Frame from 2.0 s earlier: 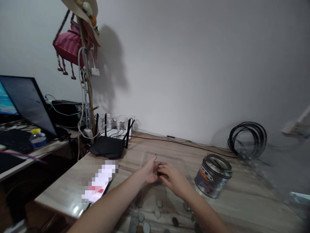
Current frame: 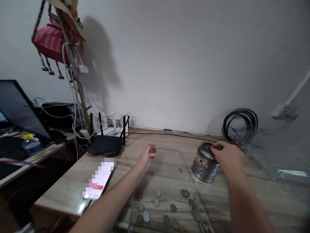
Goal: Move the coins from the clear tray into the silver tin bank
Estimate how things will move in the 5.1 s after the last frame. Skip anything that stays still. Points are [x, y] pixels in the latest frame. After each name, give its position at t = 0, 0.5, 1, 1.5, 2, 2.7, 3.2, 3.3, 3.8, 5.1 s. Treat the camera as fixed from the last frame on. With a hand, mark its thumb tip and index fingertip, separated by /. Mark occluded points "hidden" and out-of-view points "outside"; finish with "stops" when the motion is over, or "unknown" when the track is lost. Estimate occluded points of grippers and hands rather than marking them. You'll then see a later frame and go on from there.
left hand: [151, 145]/[155, 146] [157, 155]/[159, 155] [163, 221]/[157, 219] [148, 185]/[155, 184] [149, 205]/[157, 204] [166, 219]/[170, 222] [167, 218]/[171, 220] [166, 213]/[171, 212] [165, 219]/[169, 220] unknown
right hand: [211, 147]/[210, 148] [190, 144]/[186, 142] [169, 208]/[173, 213] [145, 215]/[139, 200] [173, 221]/[170, 216] [194, 224]/[191, 225] [192, 230]/[189, 230] [187, 227]/[182, 221] [181, 225]/[175, 221] [172, 183]/[167, 179]

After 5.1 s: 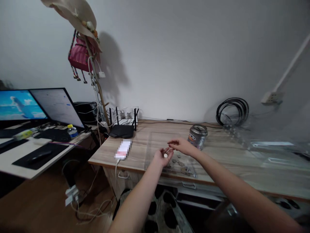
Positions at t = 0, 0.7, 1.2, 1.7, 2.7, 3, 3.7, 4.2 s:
handful of coins: hidden [160, 155] [161, 154] [161, 154] [161, 147] [160, 139] [161, 140] [162, 140]
small metal coin: hidden hidden hidden hidden [163, 143] [169, 131] [201, 126] hidden
right hand: [171, 147]/[168, 147] [189, 168]/[184, 164] [190, 169]/[187, 171] unknown

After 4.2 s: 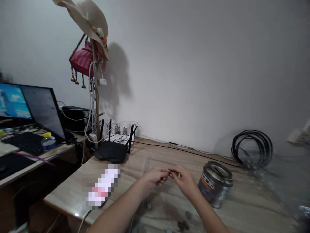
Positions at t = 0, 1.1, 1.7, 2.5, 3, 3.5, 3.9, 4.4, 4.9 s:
small metal coin: hidden [164, 174] [217, 166] [219, 168] hidden hidden hidden hidden hidden
small metal coin: hidden hidden hidden hidden hidden [165, 173] [164, 177] [227, 167] [219, 168]
left hand: [172, 173]/[170, 177] [164, 166]/[168, 173] [167, 172]/[169, 177] [166, 172]/[169, 176] [166, 172]/[169, 175] [161, 165]/[166, 168] [165, 168]/[168, 173] [163, 169]/[169, 171] [163, 168]/[169, 171]
right hand: [169, 171]/[164, 171] [164, 177]/[160, 178] [215, 164]/[215, 165] [219, 167]/[220, 171] unknown

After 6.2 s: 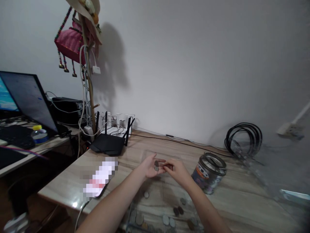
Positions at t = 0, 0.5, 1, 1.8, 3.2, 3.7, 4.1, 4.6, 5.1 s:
left hand: [156, 153]/[165, 159] [157, 153]/[166, 160] [157, 156]/[163, 158] [155, 148]/[165, 157] [146, 197]/[150, 198] [138, 205]/[143, 203] [135, 223]/[142, 223] [149, 227]/outside [161, 224]/[162, 219]
right hand: [164, 167]/[161, 167] [158, 172]/[154, 172] [214, 153]/[215, 157] [196, 153]/[193, 150] [171, 206]/[166, 198] [178, 232]/[166, 226] outside [188, 221]/[186, 225] [176, 197]/[175, 200]

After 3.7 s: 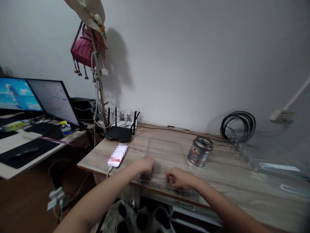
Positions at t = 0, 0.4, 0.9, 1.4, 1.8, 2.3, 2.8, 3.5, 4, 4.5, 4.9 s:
handful of coins: hidden hidden hidden [159, 171] [156, 164] [160, 166] [163, 166] [160, 153] [160, 145] [162, 150] [161, 147]
small metal coin: hidden hidden hidden hidden hidden hidden hidden [199, 133] [204, 138] hidden hidden
left hand: [147, 171]/[150, 171] [146, 181]/[150, 182] [155, 182]/[154, 187] [163, 180]/[164, 177] [158, 158]/[159, 161] [161, 161]/[162, 161] [162, 161]/[163, 159] [163, 150]/[166, 147] [165, 139]/[165, 143] [168, 144]/[169, 150] [162, 147]/[165, 143]
right hand: [175, 187]/[167, 184] [189, 189]/[184, 192] [182, 180]/[181, 182] [173, 164]/[173, 167] [179, 164]/[175, 160] [191, 191]/[181, 185] unknown

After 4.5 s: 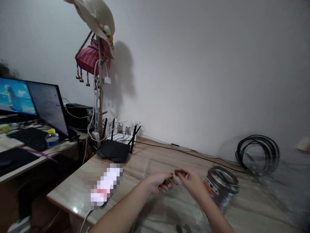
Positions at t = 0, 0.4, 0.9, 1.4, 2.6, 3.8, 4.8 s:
handful of coins: [166, 183] [164, 176] [165, 177] [163, 174] hidden hidden hidden
left hand: [173, 173]/[175, 183] [165, 177]/[169, 171] [168, 178]/[171, 171] [167, 171]/[171, 172] [167, 170]/[171, 171] [168, 172]/[171, 172] [165, 170]/[169, 170]
right hand: [180, 171]/[176, 172] [230, 174]/[228, 176] [169, 178]/[166, 178] [227, 172]/[227, 175] [226, 172]/[229, 179] [220, 171]/[221, 174] [205, 183]/[203, 183]

